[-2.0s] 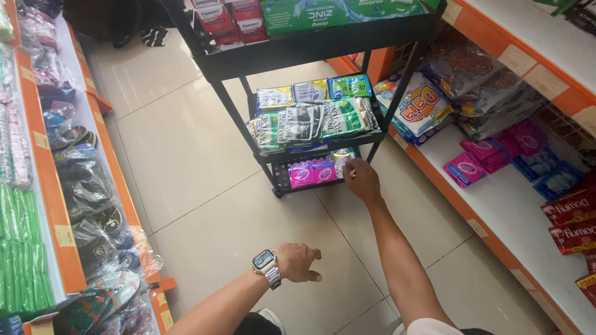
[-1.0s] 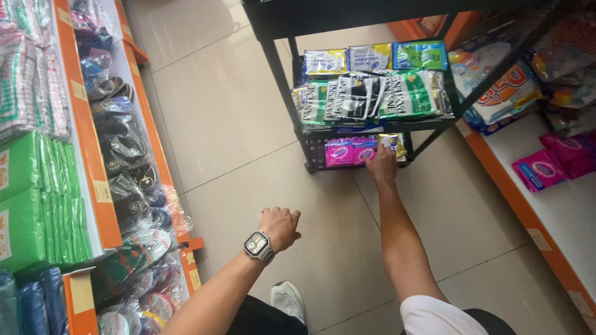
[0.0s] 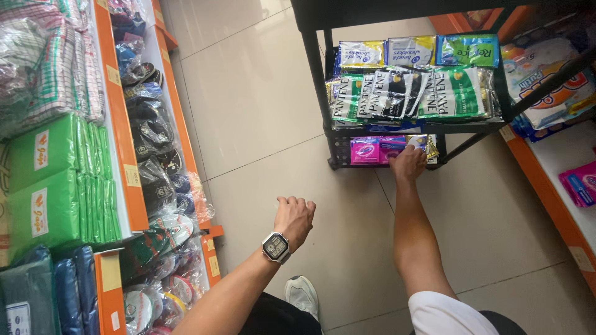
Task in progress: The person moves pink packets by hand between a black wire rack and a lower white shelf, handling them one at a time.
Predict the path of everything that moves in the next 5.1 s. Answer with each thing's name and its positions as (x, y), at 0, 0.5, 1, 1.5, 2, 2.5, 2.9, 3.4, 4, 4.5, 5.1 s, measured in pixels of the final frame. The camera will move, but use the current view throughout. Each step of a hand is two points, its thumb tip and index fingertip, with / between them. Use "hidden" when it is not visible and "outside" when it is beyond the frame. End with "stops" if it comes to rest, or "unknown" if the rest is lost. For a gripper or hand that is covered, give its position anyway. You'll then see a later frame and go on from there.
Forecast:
pink Vanish packet: (392, 149) (393, 150) (393, 153) (420, 179) (503, 181) outside outside outside outside outside (594, 182)
left hand: (309, 228)/(307, 206) (320, 230)/(321, 207) (352, 276)/(354, 255) (378, 268)/(378, 248) (429, 253)/(422, 231) (536, 294)/(523, 263) (533, 286)/(521, 261) (545, 291)/(535, 265) (541, 291)/(531, 265) (544, 295)/(535, 269) (583, 273)/(567, 241)
right hand: (389, 158)/(409, 151) (398, 161)/(399, 153) (394, 155)/(402, 154) (430, 185)/(424, 177) (518, 197)/(508, 177) outside outside outside outside outside outside

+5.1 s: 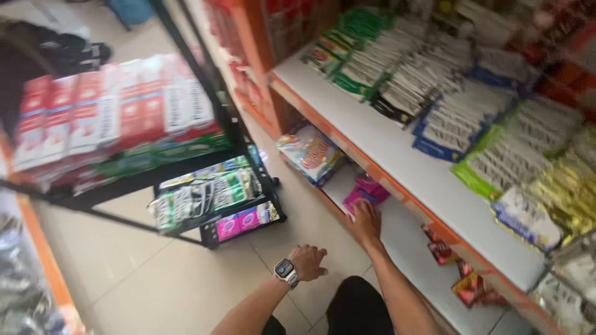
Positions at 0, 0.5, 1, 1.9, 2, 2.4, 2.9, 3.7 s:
left hand: (328, 272)/(324, 253) (286, 264)/(276, 255) (277, 261)/(267, 251) (212, 301)/(205, 289) (219, 287)/(216, 280) outside/(216, 334) outside outside/(213, 334)
right hand: (348, 215)/(351, 206) (368, 254)/(365, 237) (364, 262)/(364, 236) (316, 232)/(320, 223) (297, 232)/(299, 221) (254, 234)/(259, 229) (226, 232)/(230, 231) (219, 229)/(232, 216)

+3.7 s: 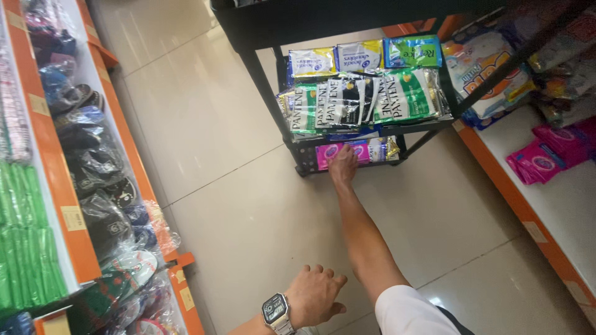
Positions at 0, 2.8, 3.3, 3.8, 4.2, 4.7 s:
pink Vanish packet: (355, 152) (534, 154) (536, 153) (535, 156) (534, 161) (534, 161)
right hand: (326, 159)/(346, 146) (546, 161)/(563, 164) (524, 158)/(545, 152) (518, 161)/(549, 145) (474, 149)/(476, 145) (400, 165)/(400, 164)

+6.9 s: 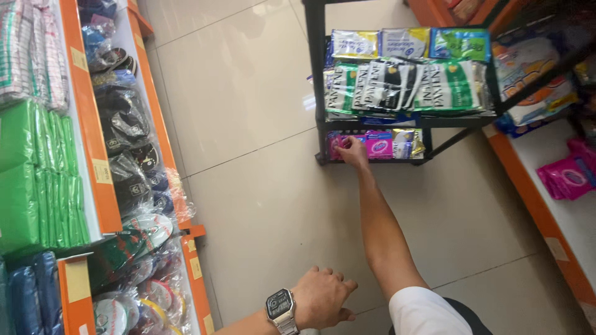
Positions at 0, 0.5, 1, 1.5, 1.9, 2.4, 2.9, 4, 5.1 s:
pink Vanish packet: (346, 147) (354, 154) (394, 163) (489, 162) (574, 165) (574, 175) (572, 175) (571, 180) (571, 180)
left hand: (354, 317)/(347, 293) (371, 315)/(363, 288) (392, 311)/(383, 282) (409, 317)/(411, 285) (404, 307)/(403, 278) (400, 306)/(392, 267) (402, 304)/(392, 266) (403, 308)/(402, 278) (396, 326)/(387, 293)
right hand: (333, 146)/(341, 147) (352, 160)/(352, 149) (398, 168)/(395, 154) (502, 168)/(497, 156) (571, 174)/(587, 163) (589, 181)/outside (584, 181)/outside (566, 156)/(566, 157) (423, 166)/(423, 163)

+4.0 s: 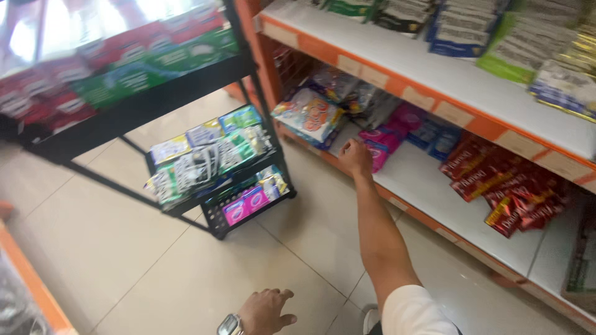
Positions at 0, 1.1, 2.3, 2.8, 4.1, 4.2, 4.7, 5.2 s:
pink Vanish packet: (256, 198) (256, 198) (254, 200) (256, 202) (249, 215) (253, 213) (300, 195) (333, 168)
left hand: (296, 319)/(291, 295) outside/(282, 315) outside outside outside/(271, 320) outside/(271, 321) (294, 334)/(285, 310) (301, 328)/(294, 302)
right hand: (344, 150)/(346, 150) (271, 201)/(272, 199) (235, 214)/(242, 206) (227, 222)/(238, 201) (246, 222)/(245, 208) (253, 220)/(250, 213) (300, 200)/(296, 193) (335, 176)/(333, 167)

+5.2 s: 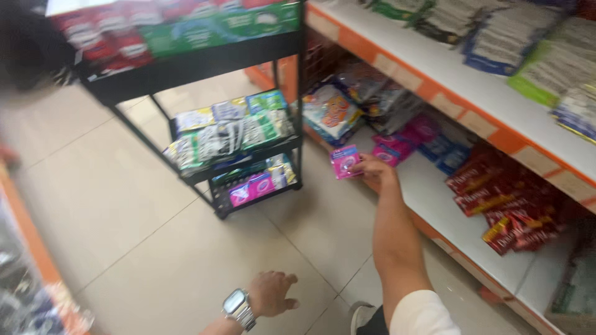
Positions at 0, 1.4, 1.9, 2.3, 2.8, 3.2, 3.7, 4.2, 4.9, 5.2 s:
pink Vanish packet: (346, 162) (385, 149) (384, 150) (385, 146) (381, 153) stops
right hand: (347, 170)/(346, 162) (386, 146)/(394, 147) (387, 152)/(392, 153) (381, 146)/(384, 143) (329, 150)/(328, 147) (302, 166)/(305, 166) (278, 184)/(283, 182) (262, 180)/(264, 179) (253, 191)/(259, 188) (252, 193)/(266, 190)

